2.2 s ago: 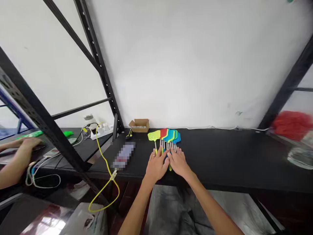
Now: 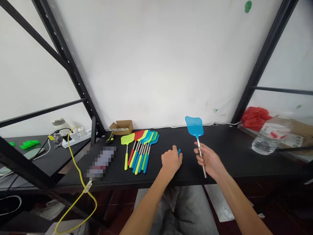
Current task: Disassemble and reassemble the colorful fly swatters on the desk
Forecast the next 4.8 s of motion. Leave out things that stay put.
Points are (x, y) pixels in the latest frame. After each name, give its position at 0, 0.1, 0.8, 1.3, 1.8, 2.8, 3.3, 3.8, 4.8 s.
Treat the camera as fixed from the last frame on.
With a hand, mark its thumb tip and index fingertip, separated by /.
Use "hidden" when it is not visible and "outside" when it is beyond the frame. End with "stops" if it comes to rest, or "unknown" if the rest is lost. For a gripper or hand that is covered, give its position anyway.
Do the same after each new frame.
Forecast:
blue swatter head: (195, 126) (191, 130) (165, 133) (162, 139) (165, 140) (198, 148) (200, 146) (202, 148) (202, 148)
blue swatter head: (156, 138) (156, 138) (156, 138) (156, 138) (156, 138) (156, 138) (156, 138) (156, 140) (176, 127)
blue handle grip: (179, 152) (181, 152) (167, 154) (152, 156) stops
metal rod: (202, 158) (201, 162) (192, 164) (202, 163) (181, 159) (170, 155) (170, 155) (170, 155) (173, 145)
left hand: (180, 153)/(176, 149) (182, 153)/(176, 148) (169, 134)/(176, 141) (165, 142)/(167, 151) (169, 147)/(169, 153) (165, 153)/(165, 148) (150, 156)/(147, 154) (153, 157)/(150, 155) (168, 149)/(165, 149)
right hand: (198, 146)/(195, 143) (197, 144)/(192, 144) (181, 148)/(183, 153) (191, 147)/(190, 151) (181, 145)/(180, 149) (179, 142)/(181, 140) (199, 150)/(200, 145) (183, 155)/(181, 149) (177, 146)/(175, 145)

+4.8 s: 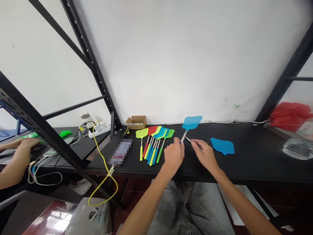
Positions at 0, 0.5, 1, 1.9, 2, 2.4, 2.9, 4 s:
blue swatter head: (192, 123) (204, 122) (205, 126) (187, 134) (187, 134) (185, 132) (181, 125) hidden
blue handle grip: (179, 147) (194, 151) hidden hidden hidden hidden (169, 149) (169, 149)
metal rod: (189, 140) (190, 137) (202, 139) (195, 149) (195, 149) (195, 149) hidden hidden
metal rod: (184, 136) (199, 139) (220, 151) (199, 144) (198, 144) (196, 141) (204, 158) (190, 142)
left hand: (182, 144)/(179, 144) (202, 145)/(204, 155) (177, 146)/(171, 137) (176, 152)/(176, 142) (176, 152)/(176, 142) (178, 149)/(177, 141) (180, 129)/(183, 137) unknown
right hand: (193, 142)/(190, 141) (201, 129)/(200, 133) (206, 136)/(207, 138) (196, 144)/(198, 147) (196, 144)/(197, 147) (194, 141)/(194, 145) (192, 140)/(195, 148) (188, 143)/(187, 139)

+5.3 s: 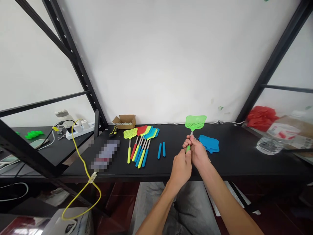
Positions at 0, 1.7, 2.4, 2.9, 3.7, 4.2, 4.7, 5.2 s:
green swatter head: (195, 122) (163, 135) (181, 136) (207, 142) (203, 142) stops
blue swatter head: (156, 133) (156, 133) (156, 133) (156, 133) (191, 122) (196, 117) (167, 127) (159, 127)
green handle grip: (188, 150) (180, 149) stops
blue handle grip: hidden hidden (145, 158) (159, 156) (183, 153) (172, 147) (171, 152) (171, 152)
metal rod: (191, 137) (190, 149) (185, 148) (182, 147) hidden hidden hidden hidden
metal rod: hidden hidden hidden hidden (185, 140) (205, 145) (186, 166) (184, 151)
left hand: (191, 154)/(193, 161) (168, 140)/(172, 145) (190, 146)/(189, 153) (149, 151)/(145, 151) (185, 151)/(180, 150) (177, 149)/(172, 148) (168, 133)/(166, 142) (166, 136)/(165, 142)
right hand: (192, 132)/(191, 136) (190, 140)/(190, 138) (187, 137)/(186, 134) (214, 140)/(215, 141) (185, 138)/(180, 140) (201, 132)/(200, 129) (176, 146)/(177, 154) (182, 140)/(183, 135)

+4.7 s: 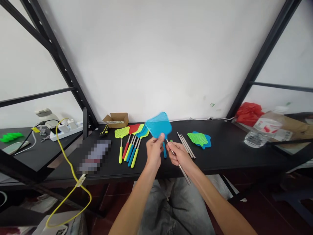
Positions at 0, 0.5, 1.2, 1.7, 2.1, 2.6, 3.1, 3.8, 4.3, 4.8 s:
blue swatter head: (159, 125) (151, 125) (195, 133) (205, 138) stops
yellow swatter head: (145, 131) (145, 131) (145, 131) (154, 125) (188, 120) (183, 123) (158, 126) (161, 131) (201, 136) (201, 136)
yellow handle grip: (135, 159) (135, 159) (145, 161) (151, 162) (177, 156) (166, 140) hidden hidden (170, 140) (170, 140)
metal rod: (179, 163) (178, 148) (185, 148) hidden hidden hidden hidden hidden hidden hidden
metal rod: hidden hidden hidden (153, 140) (181, 142) (191, 157) (179, 159) (183, 151) stops
left hand: (161, 131)/(159, 140) (158, 134)/(158, 140) (148, 145)/(145, 147) (153, 149)/(150, 154) (178, 155)/(180, 160) (176, 145)/(171, 139) (160, 130)/(163, 135) (166, 139)/(168, 143) (136, 149)/(132, 148) (135, 152)/(133, 152)
right hand: (169, 144)/(170, 152) (176, 137)/(177, 132) (202, 131)/(203, 130) (183, 141)/(181, 142) (186, 130)/(185, 135) (184, 138)/(182, 143) (167, 143)/(169, 153) (174, 135)/(172, 131) (209, 134)/(214, 130) (193, 141)/(192, 137)

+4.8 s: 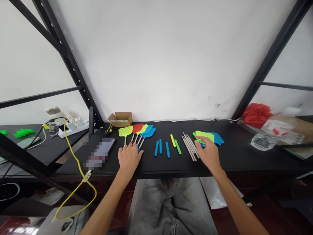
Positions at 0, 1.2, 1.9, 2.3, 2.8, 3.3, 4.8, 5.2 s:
blue swatter head: (150, 132) (194, 119) (182, 122) (160, 138) (126, 130) (141, 138) (211, 137) (211, 137)
blue swatter head: hidden (149, 130) (149, 130) (149, 130) (149, 130) hidden (151, 135) (155, 125)
blue handle grip: hidden (182, 158) (171, 149) stops
blue handle grip: hidden (133, 155) (133, 155) (133, 155) (133, 155) (133, 155) (140, 158) (142, 152)
metal rod: hidden (187, 142) (189, 157) (179, 153) (190, 185) (189, 151) hidden (190, 149)
metal rod: hidden hidden hidden hidden hidden hidden (145, 146) (148, 139)
left hand: (139, 150)/(137, 150) (183, 158)/(182, 173) (171, 145)/(168, 141) (174, 146)/(175, 149) (140, 130)/(145, 133) (152, 139)/(158, 143) (144, 154)/(140, 154) (146, 150)/(144, 150)
right hand: (197, 141)/(196, 137) (193, 131)/(190, 136) (185, 140)/(179, 141) (172, 149)/(171, 158) (174, 152)/(174, 161) (182, 135)/(183, 129) (183, 144)/(180, 143) (171, 147)/(168, 147)

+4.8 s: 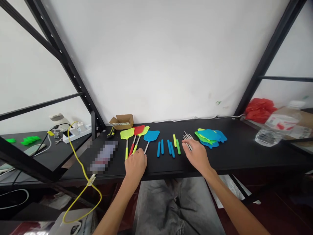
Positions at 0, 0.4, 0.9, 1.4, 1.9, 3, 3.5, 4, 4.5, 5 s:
blue swatter head: (152, 136) (155, 127) (213, 118) (175, 126) (158, 134) (166, 139) (205, 136) (198, 137) stops
yellow swatter head: (145, 131) (145, 131) (145, 131) (145, 131) (145, 131) (145, 131) (145, 131) (182, 123) (182, 119) (185, 116)
blue handle grip: (142, 159) (144, 154) (172, 170) (156, 146) hidden hidden (156, 150) stops
yellow handle grip: (133, 153) (133, 153) (133, 153) (133, 153) (133, 153) (133, 153) (149, 151) (168, 148) (172, 156) (173, 167)
metal rod: (146, 148) (149, 140) (194, 138) (188, 161) (182, 173) (184, 153) (184, 153) hidden hidden hidden
metal rod: hidden hidden (137, 141) (137, 141) (137, 141) (137, 141) (137, 141) (173, 137) (177, 138) (178, 142)
left hand: (146, 155)/(142, 156) (148, 151)/(146, 151) (173, 164)/(177, 170) (159, 148)/(157, 142) (165, 142)/(168, 146) (172, 148)/(175, 154) (139, 149)/(134, 150) (169, 151)/(166, 151) (172, 151)/(177, 161) (171, 165)/(175, 178)
right hand: (184, 144)/(182, 143) (172, 148)/(169, 147) (198, 127)/(197, 130) (182, 140)/(178, 145) (168, 149)/(169, 158) (178, 137)/(177, 132) (215, 134)/(218, 129) (172, 140)/(169, 142) (175, 140)/(173, 142) (183, 130)/(183, 132)

